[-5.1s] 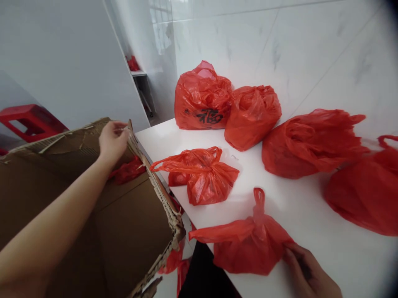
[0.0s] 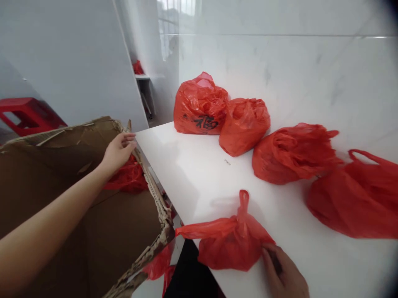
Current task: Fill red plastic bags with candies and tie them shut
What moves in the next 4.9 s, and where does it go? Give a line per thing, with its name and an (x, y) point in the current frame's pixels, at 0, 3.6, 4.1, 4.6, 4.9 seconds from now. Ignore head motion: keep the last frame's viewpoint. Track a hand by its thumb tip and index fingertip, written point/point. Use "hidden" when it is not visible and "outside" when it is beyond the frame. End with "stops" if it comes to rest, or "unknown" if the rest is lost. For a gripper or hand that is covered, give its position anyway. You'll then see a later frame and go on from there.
red bag stuffed with spare bags: (356, 199) (356, 199) (356, 199) (356, 199) outside

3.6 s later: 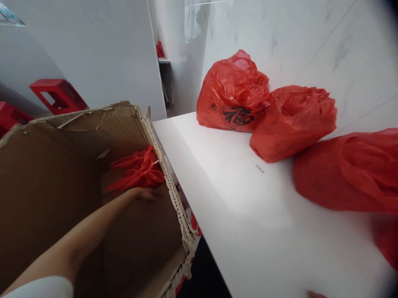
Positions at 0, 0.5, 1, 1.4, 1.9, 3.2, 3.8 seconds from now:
red bag stuffed with spare bags: (387, 238) (387, 238) (387, 238) outside outside hidden hidden

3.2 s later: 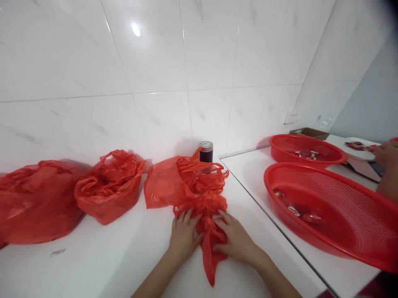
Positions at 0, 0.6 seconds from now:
thin red plastic bag: (208, 230) (231, 233)
left hand: (199, 229)/(200, 213) (206, 238)/(205, 223)
right hand: (217, 242)/(212, 218) (241, 222)/(237, 215)

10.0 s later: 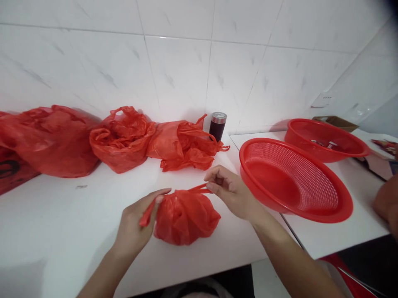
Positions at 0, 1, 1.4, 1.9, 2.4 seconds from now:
thin red plastic bag: (185, 217) (188, 212) (187, 202) (181, 218) (181, 219)
left hand: (161, 200)/(168, 194) (169, 191)/(171, 195) (170, 189)/(173, 187) (146, 204)/(148, 205) (145, 210)/(154, 215)
right hand: (206, 186)/(206, 184) (204, 195)/(202, 195) (203, 189)/(202, 189) (207, 206)/(222, 215) (211, 188)/(216, 198)

